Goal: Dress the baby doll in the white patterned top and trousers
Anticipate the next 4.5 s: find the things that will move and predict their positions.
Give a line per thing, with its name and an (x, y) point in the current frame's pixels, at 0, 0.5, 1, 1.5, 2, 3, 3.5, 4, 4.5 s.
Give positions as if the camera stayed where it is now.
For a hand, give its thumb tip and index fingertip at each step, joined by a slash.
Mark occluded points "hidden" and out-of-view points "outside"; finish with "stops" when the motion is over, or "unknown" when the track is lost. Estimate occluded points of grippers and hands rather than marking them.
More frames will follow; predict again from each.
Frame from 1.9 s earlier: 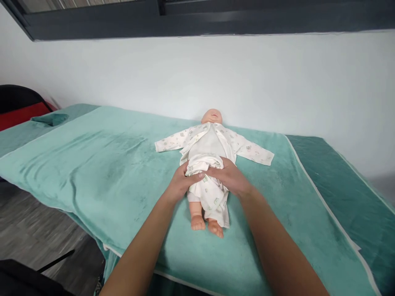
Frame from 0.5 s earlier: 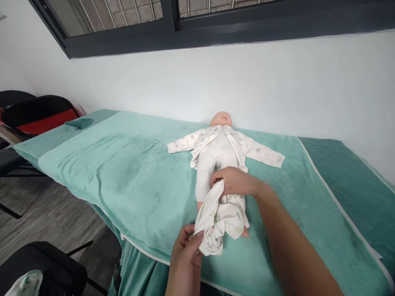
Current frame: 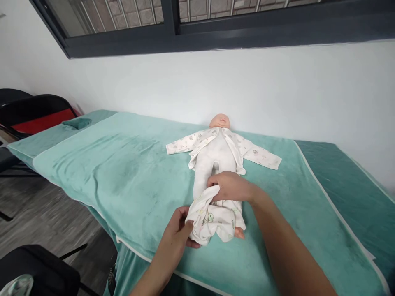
white patterned baby trousers: (215, 218) (214, 213) (208, 205) (211, 191) (213, 188) (214, 190) (214, 190) (213, 193) (213, 199)
left hand: (197, 215)/(195, 211) (196, 221)/(199, 206) (192, 184)/(192, 180) (195, 165)/(196, 161) (188, 162)/(192, 159) (168, 141)/(170, 150) (171, 152)/(169, 149) (200, 165)/(200, 163) (198, 179)/(199, 175)
right hand: (209, 200)/(212, 195) (208, 198)/(211, 192) (208, 201)/(212, 192) (210, 180)/(209, 181) (215, 164)/(218, 159) (243, 147)/(246, 149) (269, 164)/(270, 156) (228, 170)/(233, 173) (231, 181)/(235, 179)

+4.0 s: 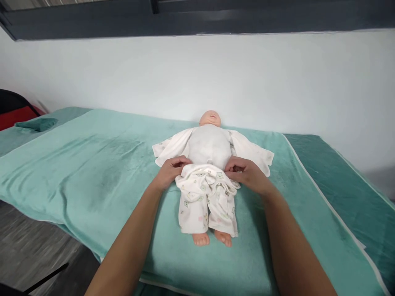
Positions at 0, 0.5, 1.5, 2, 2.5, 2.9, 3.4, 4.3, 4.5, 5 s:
white patterned baby trousers: (207, 197) (208, 204) (207, 186) (206, 185) (207, 185) (208, 184) (208, 179) (208, 182) stops
left hand: (191, 168)/(191, 165) (190, 184)/(190, 180) (190, 145)/(186, 148) (190, 148)/(184, 157) (190, 149)/(187, 152) (194, 159)/(193, 150) (190, 158)/(194, 149) (194, 155)/(194, 149) stops
right hand: (223, 173)/(228, 174) (227, 185)/(231, 181) (226, 153)/(229, 158) (227, 159)/(231, 160) (227, 150)/(229, 158) (226, 158)/(222, 155) (226, 161)/(223, 154) (223, 160)/(223, 156) (223, 161)/(225, 154) (223, 155)/(222, 149)

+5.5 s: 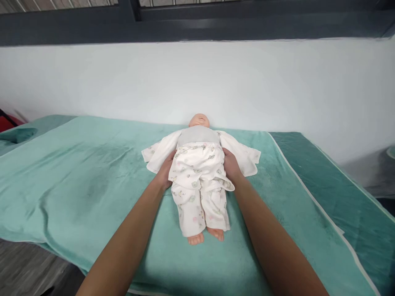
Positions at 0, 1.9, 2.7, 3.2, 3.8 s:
left hand: (186, 158)/(185, 151) (180, 155)/(178, 151) (186, 140)/(180, 145) (184, 143)/(182, 142) (186, 137)/(182, 140)
right hand: (216, 154)/(212, 150) (219, 152)/(222, 150) (210, 144)/(207, 145) (207, 149)/(214, 152) (201, 134)/(203, 138)

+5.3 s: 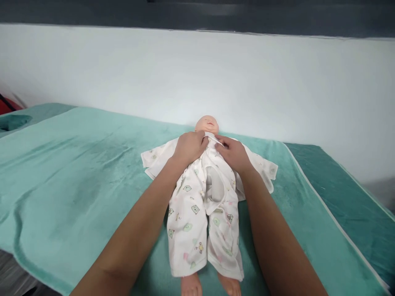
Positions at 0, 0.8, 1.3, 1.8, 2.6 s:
left hand: (205, 136)/(201, 142) (201, 135)/(199, 143) (196, 134)/(190, 141) (197, 137)/(194, 142) unknown
right hand: (216, 144)/(216, 148) (232, 144)/(223, 142) (224, 139)/(221, 143) (220, 141)/(220, 149) (221, 144)/(214, 139)

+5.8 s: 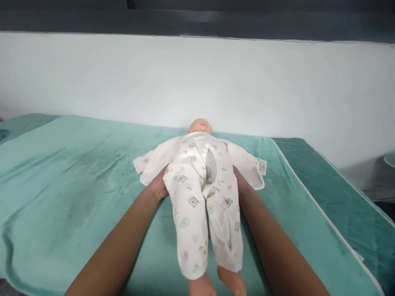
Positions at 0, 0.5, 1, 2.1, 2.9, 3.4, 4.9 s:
white patterned baby trousers: (204, 193) (203, 197) (205, 205) (200, 193) (195, 207) (194, 216) (200, 214)
baby doll: (201, 168) (201, 171) (204, 173) (200, 170) (198, 176) stops
left hand: (183, 161)/(189, 162) (184, 162)/(188, 163) (186, 159)/(188, 157) (178, 154)/(182, 147) (170, 250)/(174, 234) (166, 271)/(169, 266) (201, 277)/(208, 282)
right hand: (216, 160)/(213, 158) (215, 162)/(216, 153) (219, 161)/(217, 155) (219, 159)/(214, 156) (214, 253)/(204, 240) (190, 262)/(183, 260) (228, 281)/(227, 284)

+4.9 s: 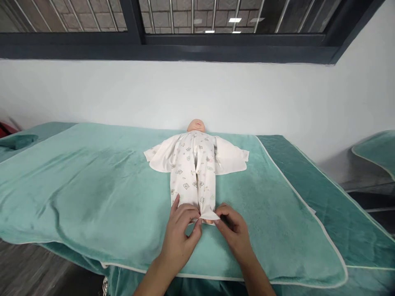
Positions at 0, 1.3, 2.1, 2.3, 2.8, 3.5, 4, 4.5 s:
white patterned baby trousers: (194, 173) (194, 175) (197, 176) (197, 178) stops
left hand: (197, 218)/(201, 220) (183, 167)/(185, 162) (180, 171)/(181, 177) (179, 173)/(181, 180) (169, 174)/(175, 177) (186, 214)/(190, 201) (181, 231)/(188, 225) (173, 238)/(179, 229)
right hand: (214, 216)/(214, 221) (205, 175)/(199, 168) unknown

